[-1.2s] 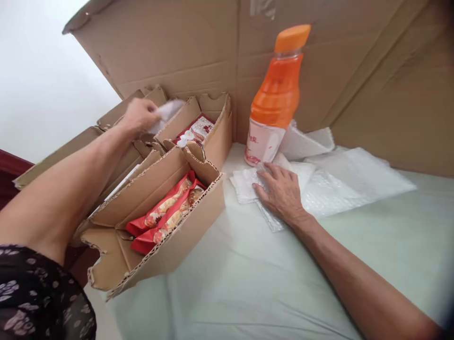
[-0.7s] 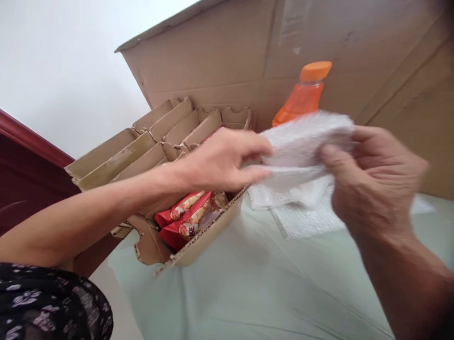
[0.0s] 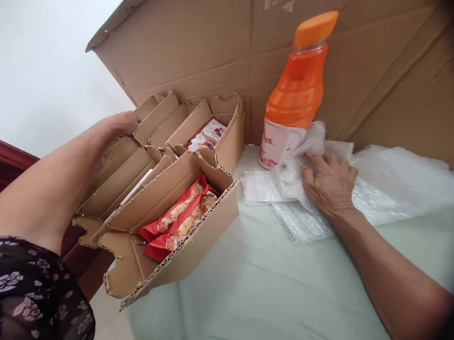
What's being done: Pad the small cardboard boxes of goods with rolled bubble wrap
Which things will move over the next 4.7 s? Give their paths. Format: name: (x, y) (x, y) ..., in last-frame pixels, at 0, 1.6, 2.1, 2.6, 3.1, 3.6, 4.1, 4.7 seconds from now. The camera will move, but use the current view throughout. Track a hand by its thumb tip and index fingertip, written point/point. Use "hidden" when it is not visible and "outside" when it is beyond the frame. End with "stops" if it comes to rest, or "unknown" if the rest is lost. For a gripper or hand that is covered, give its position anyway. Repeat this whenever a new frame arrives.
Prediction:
bubble wrap strip: hidden hidden (115, 130) (317, 83) (366, 162) stops
right hand: (305, 164)/(306, 155) (307, 165)/(303, 161) (307, 165)/(303, 159) (363, 168)/(350, 158) outside/(424, 234) outside outside/(449, 219) (445, 257)/(433, 225)

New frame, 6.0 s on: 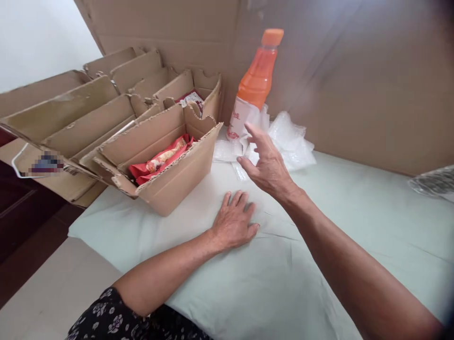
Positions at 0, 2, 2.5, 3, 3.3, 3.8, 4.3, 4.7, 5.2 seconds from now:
cardboard box with red snack packets: (165, 161) (334, 200) (339, 204) (345, 209) (331, 197) (330, 198) (337, 181) (343, 185) (343, 185)
bubble wrap strip: (285, 132) (285, 132) (285, 132) (310, 130) (416, 159) (438, 281) (438, 281) (414, 262) (360, 320)
left hand: (258, 225)/(255, 205) (259, 215)/(260, 191) unknown
right hand: (239, 156)/(238, 127) (367, 221)/(366, 223) (302, 137)/(307, 117) (326, 125)/(330, 124) outside (430, 284)/(427, 261) (334, 222)/(335, 211) (425, 312)/(412, 299) outside

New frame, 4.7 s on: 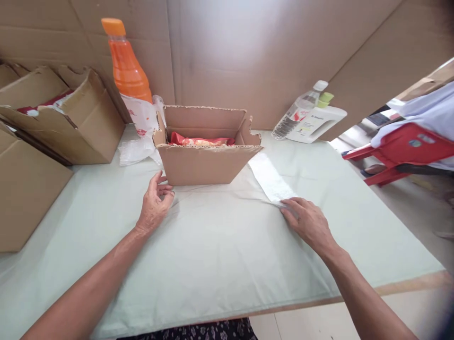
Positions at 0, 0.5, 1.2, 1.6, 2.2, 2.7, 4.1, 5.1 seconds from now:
cardboard box with red snack packets: (204, 148) (204, 148) (204, 148) (204, 148) (204, 148) (204, 148) (204, 148) (212, 192)
bubble wrap strip: (272, 181) (231, 236) (206, 258) (208, 247) (209, 279) (207, 279) (197, 260) hidden
left hand: (174, 191)/(162, 170) (197, 289)/(222, 269) (187, 268)/(189, 235) (186, 254)/(198, 245) (198, 282)/(198, 250) (192, 314)/(201, 285) (190, 267)/(175, 231) (191, 235)/(208, 234)
right hand: (282, 208)/(279, 204) (221, 298)/(217, 302) (236, 233)/(229, 227) (233, 259)/(220, 231) (223, 270)/(220, 276) (214, 337)/(211, 294) (213, 269)/(206, 260) unknown

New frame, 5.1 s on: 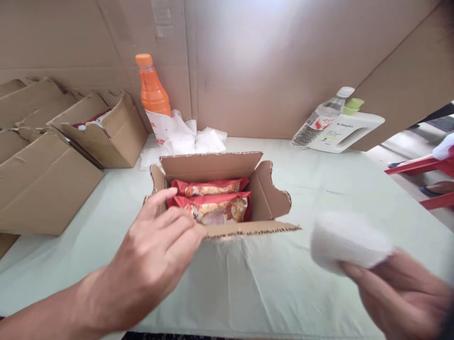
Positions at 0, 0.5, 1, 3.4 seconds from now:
cardboard box with red snack packets: (216, 198) (209, 224) (208, 219) (208, 219)
left hand: (191, 235)/(207, 236) (168, 279)/(185, 279) (148, 272)/(129, 235) (254, 233)/(264, 230)

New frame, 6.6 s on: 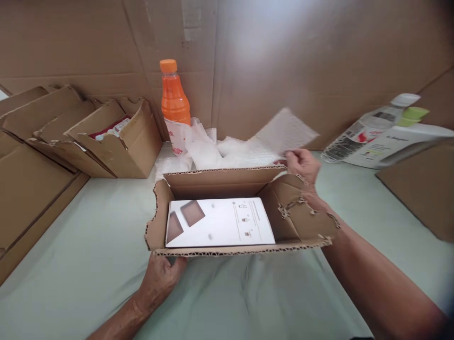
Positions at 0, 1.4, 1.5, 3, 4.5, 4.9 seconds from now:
cardboard box with white carton: (231, 215) (215, 202) (212, 203) stops
bubble wrap strip: (278, 138) (295, 219) (314, 247) outside (284, 320) (282, 309)
left hand: (188, 250)/(182, 231) (177, 230)/(170, 217) (176, 229)/(171, 218) outside/(260, 296) outside outside
right hand: (286, 149)/(280, 154) (320, 223)/(321, 224) (326, 239)/(329, 245) outside outside outside

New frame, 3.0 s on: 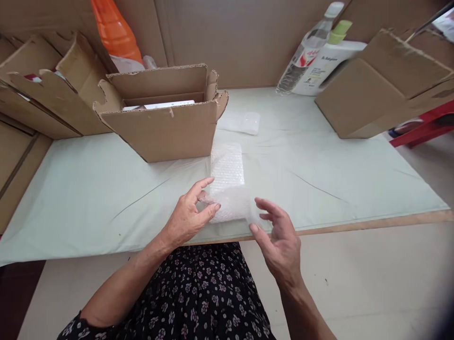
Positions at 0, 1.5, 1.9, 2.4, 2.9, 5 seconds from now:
bubble wrap strip: (228, 184) (226, 185) (226, 182) (221, 182) (215, 192) (208, 111)
left hand: (217, 203)/(215, 180) (211, 213)/(218, 209) (216, 218)/(222, 204) (215, 210)/(218, 197) (205, 201)/(205, 188) (156, 129)/(167, 121)
right hand: (249, 221)/(257, 201) (240, 215)/(238, 207) (235, 216)/(228, 211) (234, 208)/(228, 202) (227, 210)/(222, 204) (200, 101)/(208, 105)

